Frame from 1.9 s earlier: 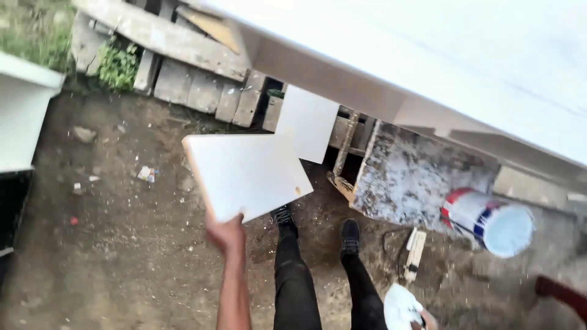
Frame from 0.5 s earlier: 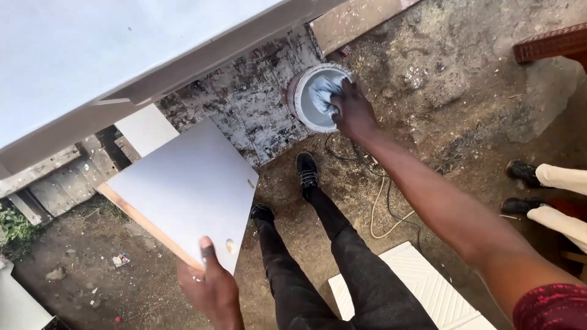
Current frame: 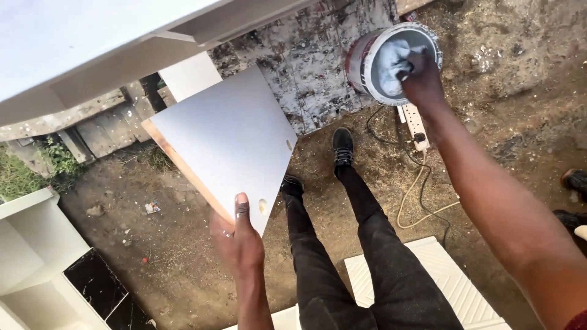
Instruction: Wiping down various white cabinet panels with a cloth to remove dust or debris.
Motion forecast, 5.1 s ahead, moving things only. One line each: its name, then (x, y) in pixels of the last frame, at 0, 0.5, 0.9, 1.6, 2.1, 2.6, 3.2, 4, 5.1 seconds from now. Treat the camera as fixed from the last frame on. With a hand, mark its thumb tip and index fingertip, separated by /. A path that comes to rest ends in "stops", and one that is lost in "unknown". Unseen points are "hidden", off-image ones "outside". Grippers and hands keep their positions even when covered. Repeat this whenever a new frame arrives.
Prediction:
white cabinet panel: (227, 147) (241, 170) (238, 176) (256, 182) (279, 158) (279, 163) (279, 165) (284, 164) (291, 155)
pale blue-white cloth: (394, 64) (400, 64) (387, 63) (326, 170) (319, 220) (348, 264) (234, 178) (231, 149) (354, 267)
left hand: (240, 196)/(228, 197) (218, 229)/(232, 227) (209, 216)/(205, 195) (226, 208)/(240, 195) (294, 188)/(312, 190) (281, 185)/(315, 193) (278, 190)/(321, 191) (286, 188)/(327, 192) (292, 184)/(328, 185)
right hand: (402, 72)/(403, 53) (398, 45)/(384, 44) (390, 53)/(380, 50) (350, 179)/(318, 148) (320, 234)/(306, 195) (344, 280)/(346, 246) (255, 198)/(252, 191) (248, 168)/(241, 156) (366, 281)/(353, 266)

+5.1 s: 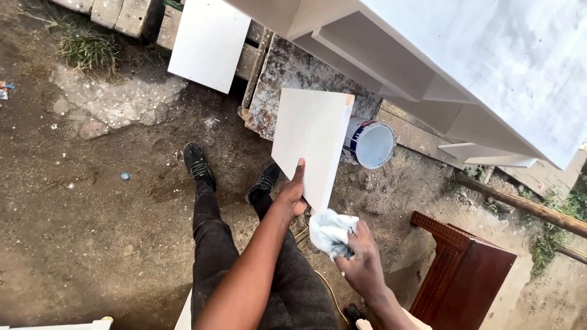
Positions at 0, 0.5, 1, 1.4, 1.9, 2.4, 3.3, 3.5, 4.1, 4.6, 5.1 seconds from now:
white cabinet panel: (312, 142) (311, 143) (314, 144) (315, 144) (328, 142) (320, 146) (308, 144) (303, 139) (283, 152) (270, 148) (255, 189)
pale blue-white cloth: (332, 233) (380, 71) (350, 149) (341, 89) (325, 248) (367, 68) (378, 67) (328, 196) (349, 124) (274, 225) (355, 125)
left hand: (303, 160)/(314, 179) (301, 158)/(311, 181) (304, 161)/(310, 185) (306, 161)/(313, 185) (313, 161)/(319, 182) (310, 164)/(322, 181) (303, 162)/(316, 180) (298, 162)/(311, 182) (278, 162)/(287, 185) (269, 182)/(274, 188) (245, 199)/(248, 216)
right hand: (336, 245)/(331, 232) (378, 89)/(374, 78) (347, 156)/(356, 164) (355, 108)/(347, 99) (344, 252)/(330, 251) (373, 86)/(369, 83) (378, 88)/(373, 73) (338, 216)/(337, 212) (351, 151)/(346, 135) (288, 242)/(286, 237) (363, 131)/(358, 113)

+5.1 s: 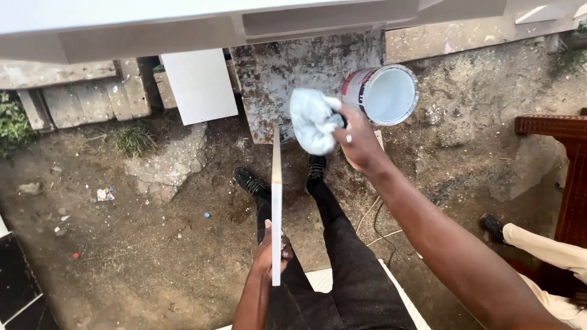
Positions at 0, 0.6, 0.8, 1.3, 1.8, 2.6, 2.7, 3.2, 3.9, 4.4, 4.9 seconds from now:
white cabinet panel: (277, 206) (292, 213) (290, 212) (280, 212) (284, 219) (246, 207) (229, 220) (115, 301) outside outside outside
pale blue-white cloth: (314, 120) (279, 131) (278, 133) (278, 151) (280, 138) (232, 250) outside outside hidden outside hidden
left hand: (270, 220)/(282, 232) (278, 226)/(297, 238) (274, 225)/(294, 237) (267, 219)/(286, 238) (263, 221)/(278, 237) (229, 234)/(261, 235) (209, 251)/(246, 245) outside outside outside outside
right hand: (322, 125)/(314, 103) (287, 134)/(278, 128) (294, 140)/(281, 132) (279, 155)/(277, 151) (286, 138)/(281, 133) (252, 261)/(242, 255) outside outside/(211, 317) unknown

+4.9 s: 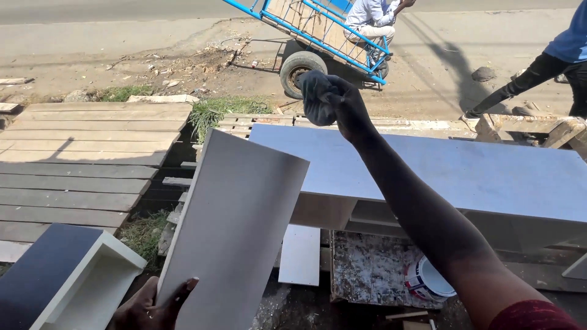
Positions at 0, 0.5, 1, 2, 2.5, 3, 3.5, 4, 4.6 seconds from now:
white cabinet panel: (229, 234) (235, 266) (238, 266) (236, 278) (264, 284) (275, 285) (296, 277) (317, 282) (359, 253)
pale blue-white cloth: (317, 97) (288, 180) (306, 207) (325, 187) (287, 255) (291, 264) (381, 219) (370, 248) (449, 180)
left hand: (193, 281)/(177, 296) (196, 302)/(160, 327) (200, 297)/(168, 314) (220, 297)/(197, 301) (260, 295)/(243, 295) (269, 296)/(252, 293) (287, 289)/(269, 285) (317, 293)/(300, 285) (325, 271)/(298, 276)
right hand: (319, 98)/(314, 83) (295, 179)/(284, 175) (305, 216)/(302, 207) (334, 189)/(326, 174) (299, 260)/(295, 260) (308, 277)/(299, 269) (393, 228)/(379, 220) (394, 256)/(374, 256) (462, 184)/(438, 175)

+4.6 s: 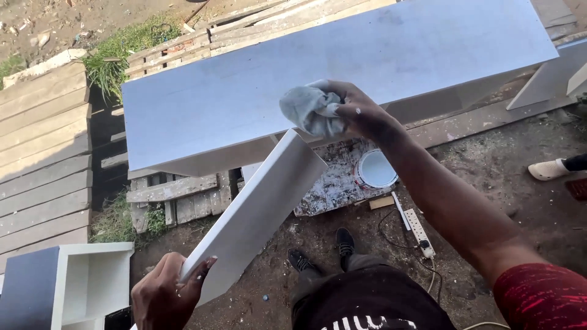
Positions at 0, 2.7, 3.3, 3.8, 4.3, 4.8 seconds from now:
white cabinet panel: (249, 220) (219, 160) (221, 242) (246, 250) (257, 250) (266, 239)
pale blue-white cloth: (312, 111) outside (413, 179) (384, 172) (383, 199) (412, 225)
left hand: (209, 261)/(179, 281) (236, 229)/(250, 213) (252, 272)/(253, 277) (248, 271)/(265, 280) (254, 271)/(270, 280) (280, 266)/(282, 272)
right hand: (322, 116)/(302, 106) outside (425, 181)/(415, 170) (392, 169)/(385, 158) (387, 203)/(379, 199) (419, 228)/(419, 218)

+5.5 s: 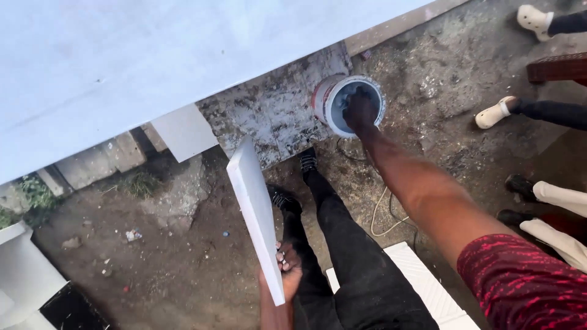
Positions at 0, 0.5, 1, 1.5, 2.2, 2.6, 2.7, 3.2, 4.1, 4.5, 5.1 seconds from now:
white cabinet panel: (255, 215) (257, 197) (270, 185) (278, 171) (277, 179) (283, 179) (283, 178) (280, 185) (280, 196) (284, 194) (281, 199)
pale blue-white cloth: (349, 97) (343, 105) (349, 113) (350, 119) (349, 136) (336, 128) (332, 163) (326, 172) (313, 172) (334, 144) (336, 147)
left hand: (277, 256)/(276, 251) (261, 223)/(273, 233) (266, 215)/(278, 216) (269, 210)/(283, 204) (270, 215)/(281, 208) (279, 215)/(288, 209) (280, 213)/(289, 207) (277, 220)/(287, 213) (277, 234)/(281, 224) (277, 234)/(284, 225) (276, 236)/(285, 229)
right hand: (347, 112)/(355, 96) (356, 97)/(348, 101) (354, 98)/(347, 105) (359, 115)/(362, 107) (360, 135)/(348, 111) (342, 135)/(341, 120) (344, 178)/(334, 158) (340, 185)/(335, 169) (324, 179)/(319, 171) (341, 154)/(335, 144) (332, 152)/(334, 138)

